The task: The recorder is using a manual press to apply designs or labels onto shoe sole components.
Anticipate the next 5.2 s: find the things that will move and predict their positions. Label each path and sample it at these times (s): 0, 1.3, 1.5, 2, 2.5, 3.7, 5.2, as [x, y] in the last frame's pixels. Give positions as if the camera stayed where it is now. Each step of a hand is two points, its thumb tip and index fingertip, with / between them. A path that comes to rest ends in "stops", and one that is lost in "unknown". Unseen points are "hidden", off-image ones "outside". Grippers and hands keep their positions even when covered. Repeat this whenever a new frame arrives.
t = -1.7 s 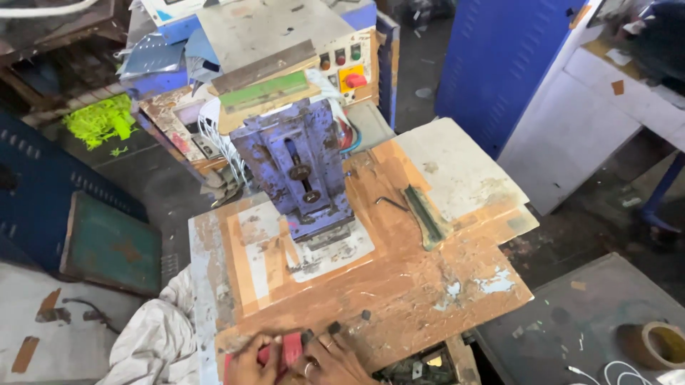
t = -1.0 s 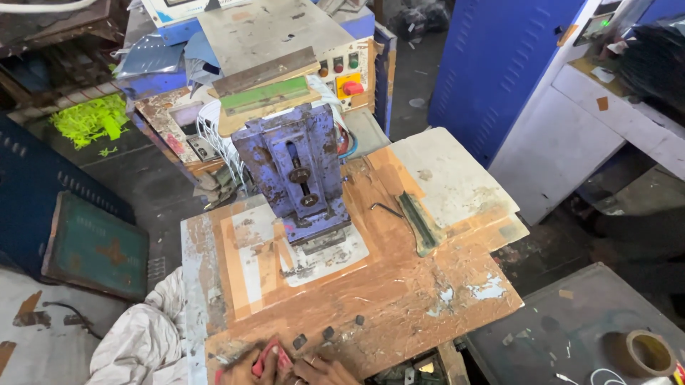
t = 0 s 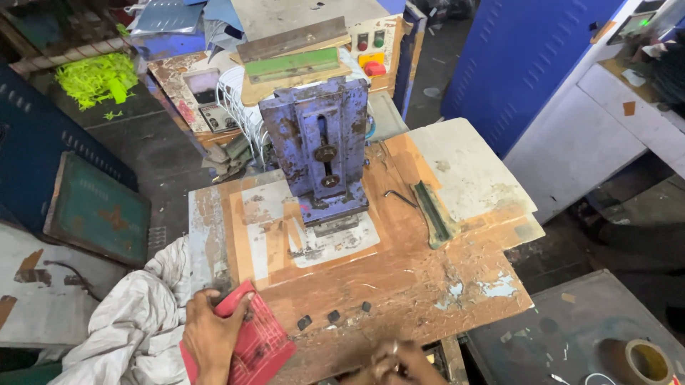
red printed sheet: [246, 340] [244, 369] stops
blue scrap with brown tape: [387, 367] [332, 333] [311, 323] [271, 348] hidden hidden hidden
left hand: [248, 298]/[217, 298] [308, 345]/[321, 324] [270, 347]/[288, 314] [254, 324]/[266, 315] [317, 319]/[326, 301] [316, 342]/[325, 349] outside
right hand: [379, 369]/[379, 372] [331, 305]/[325, 311] [316, 287]/[315, 287] [291, 381]/[278, 360] [320, 330]/[325, 333] outside/[293, 358] unknown

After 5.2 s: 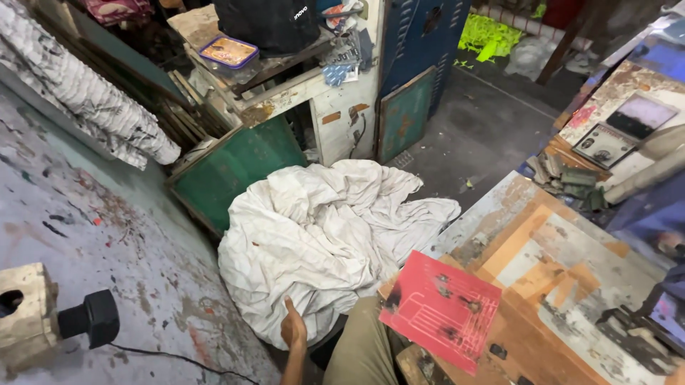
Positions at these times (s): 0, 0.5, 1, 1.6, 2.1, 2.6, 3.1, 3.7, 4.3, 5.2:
red printed sheet: [441, 310] [441, 310] [441, 310] [457, 294] [465, 283] [535, 231] [497, 242] stops
left hand: [287, 296]/[301, 317] [305, 311]/[292, 306] [404, 271]/[402, 275] [435, 273]/[432, 254] [448, 255]/[449, 258] [511, 212]/[514, 197] [606, 360]/[607, 318] [621, 356]/[615, 325] [620, 363]/[631, 332] [607, 357]/[626, 340]

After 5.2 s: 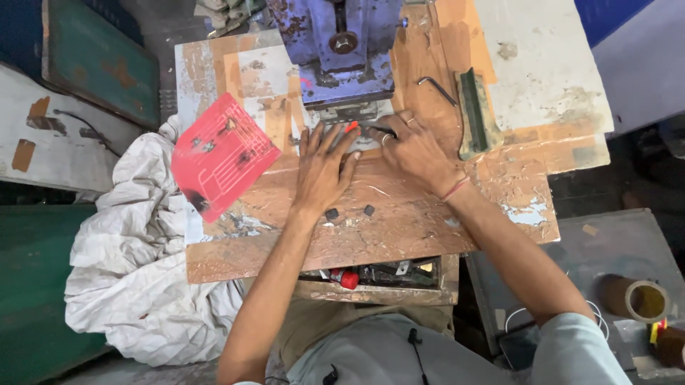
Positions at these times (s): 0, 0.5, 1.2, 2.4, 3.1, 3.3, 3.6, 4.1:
dark blade with orange tip: [372, 129] [362, 144] [340, 143] [340, 149] [410, 172] stops
left hand: [358, 153]/[355, 127] [342, 157]/[344, 150] [317, 155]/[322, 147] [318, 152]/[318, 142] [362, 171]/[352, 143] [366, 167]/[354, 136] [363, 166]/[352, 137] [371, 170]/[358, 138]
right hand: [386, 145]/[372, 131] [383, 150]/[376, 141] [362, 156]/[351, 137] [362, 155]/[363, 152] [427, 187]/[426, 182] stops

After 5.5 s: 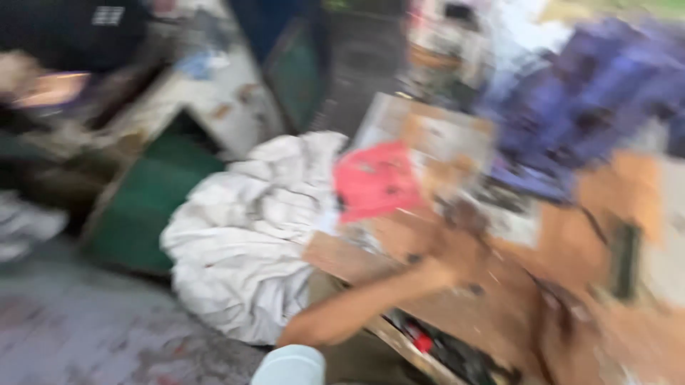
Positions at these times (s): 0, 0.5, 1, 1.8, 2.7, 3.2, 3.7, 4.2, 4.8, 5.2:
dark blade with orange tip: [544, 289] hidden hidden [545, 248] [530, 226] [519, 237] hidden hidden [519, 249] [521, 248]
left hand: [492, 273]/[479, 233] [497, 267]/[481, 228] [505, 269]/[490, 232] [449, 249]/[450, 243] [445, 247]/[442, 246] [444, 251]/[441, 249] [438, 244]/[434, 255] [437, 244]/[434, 251] [439, 248]/[435, 248] [434, 244]/[432, 245]

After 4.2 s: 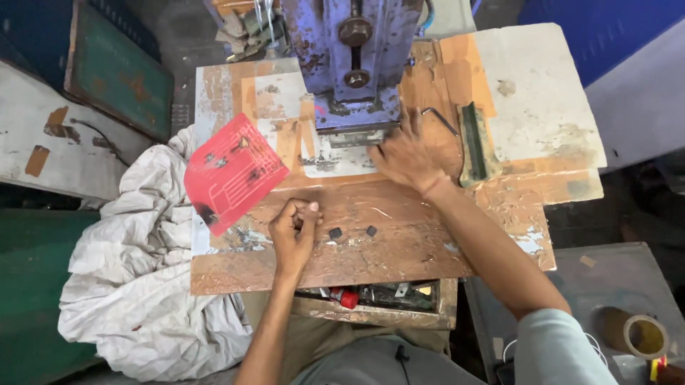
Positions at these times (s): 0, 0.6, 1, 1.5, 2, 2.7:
dark blade with orange tip: hidden [386, 170] [387, 169] [401, 148] [400, 147] [404, 135]
right hand: [369, 150]/[377, 142] [387, 179]/[371, 157] [388, 178]/[373, 160] [394, 168]/[384, 150] [389, 168]/[386, 161] [387, 155]/[395, 152]

